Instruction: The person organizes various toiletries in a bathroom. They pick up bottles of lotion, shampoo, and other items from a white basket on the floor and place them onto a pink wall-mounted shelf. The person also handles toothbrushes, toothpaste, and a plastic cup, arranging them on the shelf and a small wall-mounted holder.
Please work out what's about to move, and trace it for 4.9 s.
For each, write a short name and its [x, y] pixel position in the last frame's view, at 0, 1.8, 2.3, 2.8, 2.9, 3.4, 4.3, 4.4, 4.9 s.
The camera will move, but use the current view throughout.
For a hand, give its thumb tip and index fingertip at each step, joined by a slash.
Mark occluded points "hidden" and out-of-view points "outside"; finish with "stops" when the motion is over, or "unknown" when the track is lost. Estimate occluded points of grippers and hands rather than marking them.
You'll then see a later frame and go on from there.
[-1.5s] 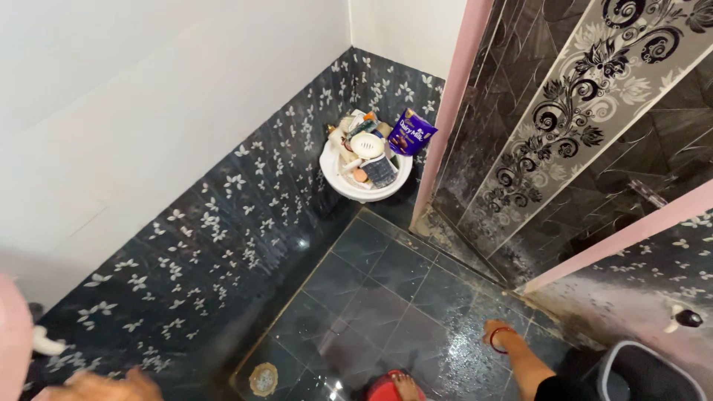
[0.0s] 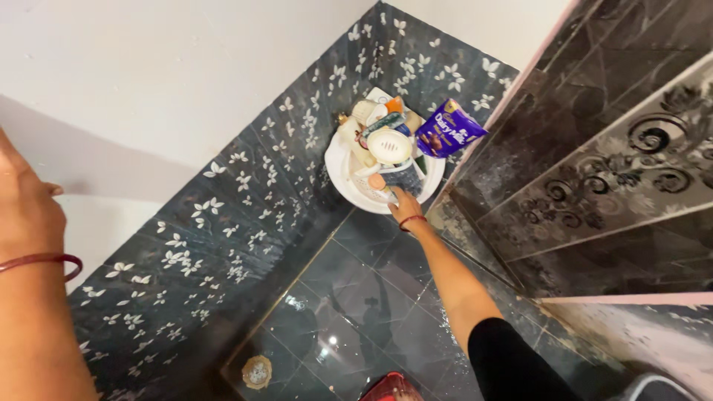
dark woven toothbrush holder with white rim: [403, 180] [423, 176] [433, 189] [414, 187] [395, 195] [322, 237] outside outside outside
bunch of toothbrushes: hidden [424, 153] [437, 163] [421, 173] [400, 178] [346, 234] [198, 355] [186, 378] outside
white Sensodyne toothpaste tube: hidden hidden [422, 179] [400, 188] [389, 199] [342, 256] [231, 387] outside outside
right hand: [389, 204]/[392, 185] [418, 185]/[428, 172] [433, 201]/[443, 190] [415, 211]/[425, 203] [403, 219]/[413, 211] [355, 249]/[359, 238] [253, 374]/[242, 360] [245, 390]/[233, 377] outside

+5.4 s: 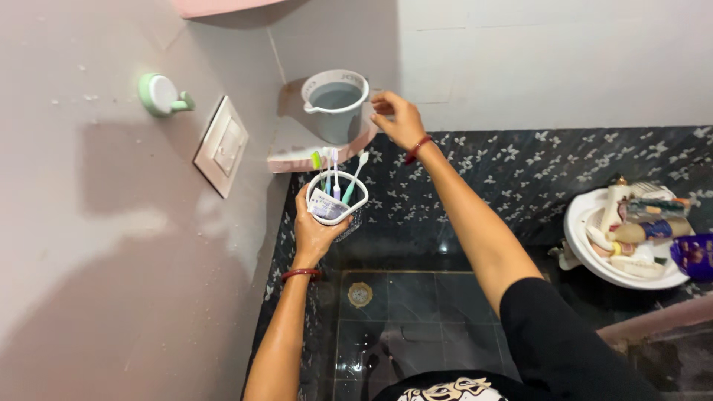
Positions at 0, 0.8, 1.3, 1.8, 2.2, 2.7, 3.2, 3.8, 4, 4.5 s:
dark woven toothbrush holder with white rim: [336, 200] [348, 199] [346, 202] [322, 216] [307, 228] [297, 225] [324, 222] [337, 212] [340, 213] [327, 205]
bunch of toothbrushes: [335, 178] [348, 176] [343, 180] [325, 205] [304, 211] [293, 208] [310, 199] [364, 155] [396, 140] [345, 104]
white Sensodyne toothpaste tube: [325, 205] [340, 208] [342, 214] [320, 176] [283, 141] [288, 135] stops
pale grey plastic mug: [336, 106] [347, 101] [321, 104] stops
left hand: [352, 217]/[313, 183] [361, 214]/[327, 182] [358, 219]/[323, 186] [337, 230]/[299, 204] [321, 241]/[279, 217] [315, 237]/[269, 219] [342, 232]/[298, 204] [352, 230]/[306, 202] [353, 230]/[307, 201] [324, 203]/[304, 191]
right hand: [372, 120]/[374, 101] [352, 120]/[366, 111] [343, 145]/[343, 116] [320, 150]/[314, 142] [291, 149]/[280, 144] [328, 179]/[333, 176] [300, 206]/[309, 190] [374, 131]/[364, 133] [386, 105]/[384, 109] [330, 125]/[339, 113]

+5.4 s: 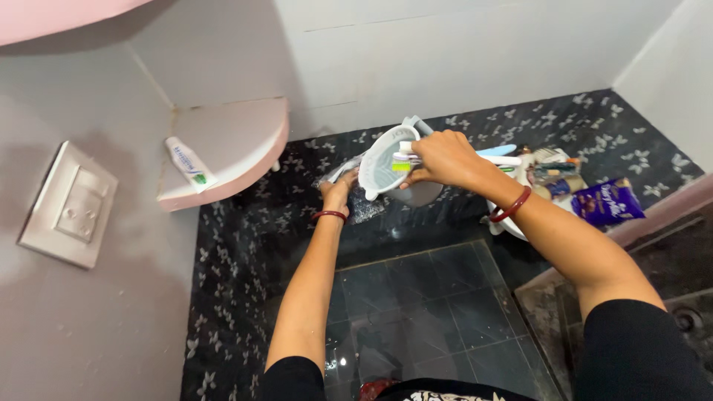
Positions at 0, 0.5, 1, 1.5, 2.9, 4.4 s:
dark woven toothbrush holder with white rim: [356, 192] [377, 183] [392, 206] [386, 207] [341, 190] [229, 130]
bunch of toothbrushes: [451, 160] [509, 159] [511, 166] [485, 162] [456, 164] [463, 214]
pale grey plastic mug: [401, 166] [457, 164] [462, 176] [438, 173] [409, 172] [412, 216]
left hand: [355, 171]/[352, 173] [386, 171]/[360, 166] [393, 224]/[385, 185] [384, 221]/[387, 185] [347, 198]/[354, 172] [258, 132]/[202, 129]
right hand: [405, 189]/[417, 159] [455, 187]/[477, 160] [458, 195]/[477, 166] [438, 197]/[448, 167] [410, 195]/[424, 165] [421, 235]/[431, 210]

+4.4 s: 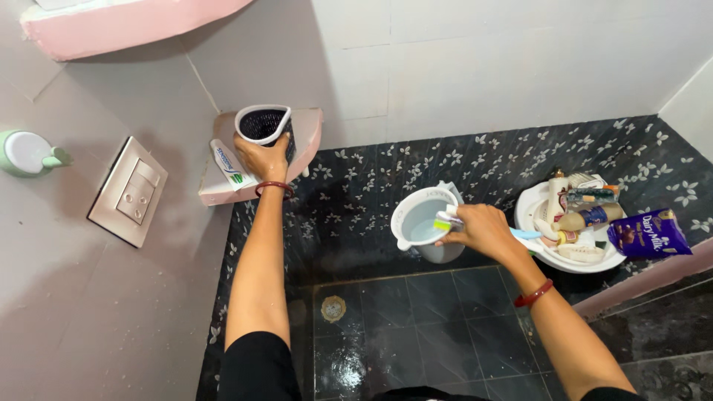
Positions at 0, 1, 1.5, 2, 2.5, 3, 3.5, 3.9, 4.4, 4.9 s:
bunch of toothbrushes: [481, 227] [457, 256] [422, 262] [410, 247] [399, 217] [384, 180] [386, 189] [318, 81] [273, 95] [264, 100]
pale grey plastic mug: [429, 224] [388, 262] [382, 242] [375, 178] [339, 179] [315, 257] [315, 264] [294, 279] [278, 285] [285, 281]
left hand: [291, 135]/[241, 129] [369, 270]/[361, 258] [390, 255]/[383, 231] [408, 199]/[407, 182] [365, 205]/[362, 193] [316, 283]/[311, 256] [312, 295]/[301, 268] [295, 310]/[282, 286] [278, 319]/[264, 294] [285, 313]/[272, 289]
right hand: [437, 244]/[450, 221] [443, 241]/[433, 229] [407, 240]/[403, 238] [389, 211]/[391, 199] [382, 180]/[385, 186] [382, 143]/[377, 149] [375, 152]/[375, 155] [348, 45]/[344, 45] [253, 76]/[262, 64] [266, 126]/[291, 69]

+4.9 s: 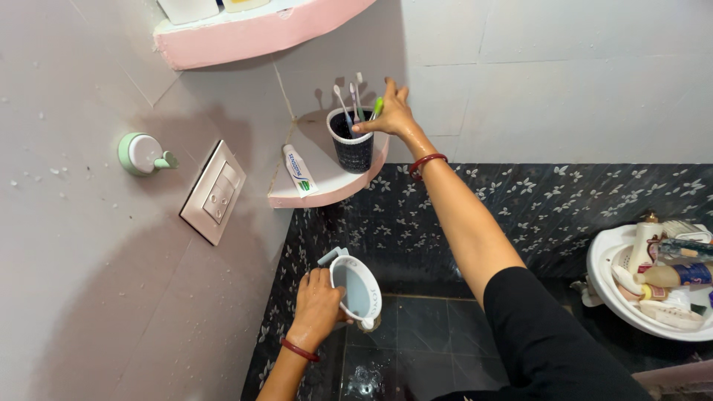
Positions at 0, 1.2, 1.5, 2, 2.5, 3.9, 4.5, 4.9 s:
dark woven toothbrush holder with white rim: [352, 141] [362, 115] [367, 110] stops
bunch of toothbrushes: [356, 106] [345, 88] stops
pale grey plastic mug: [353, 290] [352, 289] [348, 273] [367, 224] [372, 218] [376, 221] [371, 220] [370, 220]
left hand: [349, 322]/[340, 296] [347, 320]/[337, 297] [347, 296]/[335, 281] [371, 235]/[359, 229] [375, 218]/[364, 214] [377, 222]/[369, 218] [374, 225]/[367, 221] [373, 226]/[365, 222]
right hand: [354, 132]/[387, 77] [361, 130]/[398, 98] [385, 134]/[404, 125] [376, 167]/[381, 160] [380, 167]/[383, 162] [335, 165]/[338, 154] [341, 161]/[340, 154] [341, 160]/[340, 153]

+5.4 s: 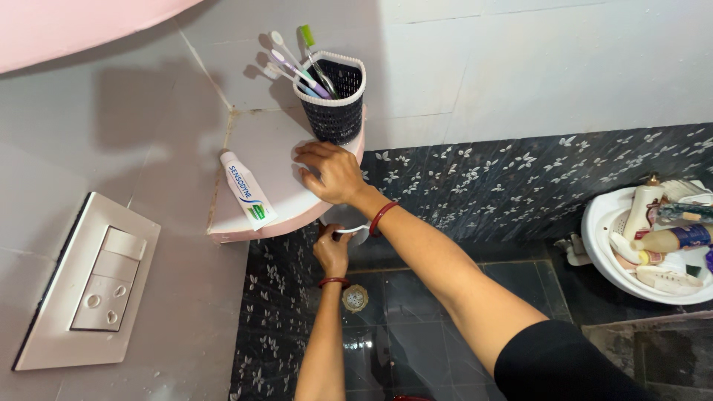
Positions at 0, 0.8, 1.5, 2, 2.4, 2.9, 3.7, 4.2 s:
white Sensodyne toothpaste tube: [246, 189] [246, 189] [246, 189] [246, 189] [246, 189] [227, 172] [428, 263] [519, 186]
pale grey plastic mug: [350, 226] [353, 209] [352, 213] [343, 221] [326, 266] [293, 340] [377, 302] [283, 243]
left hand: [351, 232]/[341, 228] [356, 227]/[345, 224] [355, 232]/[344, 228] [353, 241]/[343, 237] [330, 293]/[321, 289] [296, 377]/[283, 374] [373, 327]/[355, 311] [276, 272]/[263, 268]
right hand: [301, 172]/[300, 161] [351, 167]/[349, 147] [343, 152]/[345, 140] [333, 156]/[343, 146] [365, 159]/[377, 150] [234, 188]/[239, 160] [422, 255]/[412, 245] [520, 176]/[514, 163]

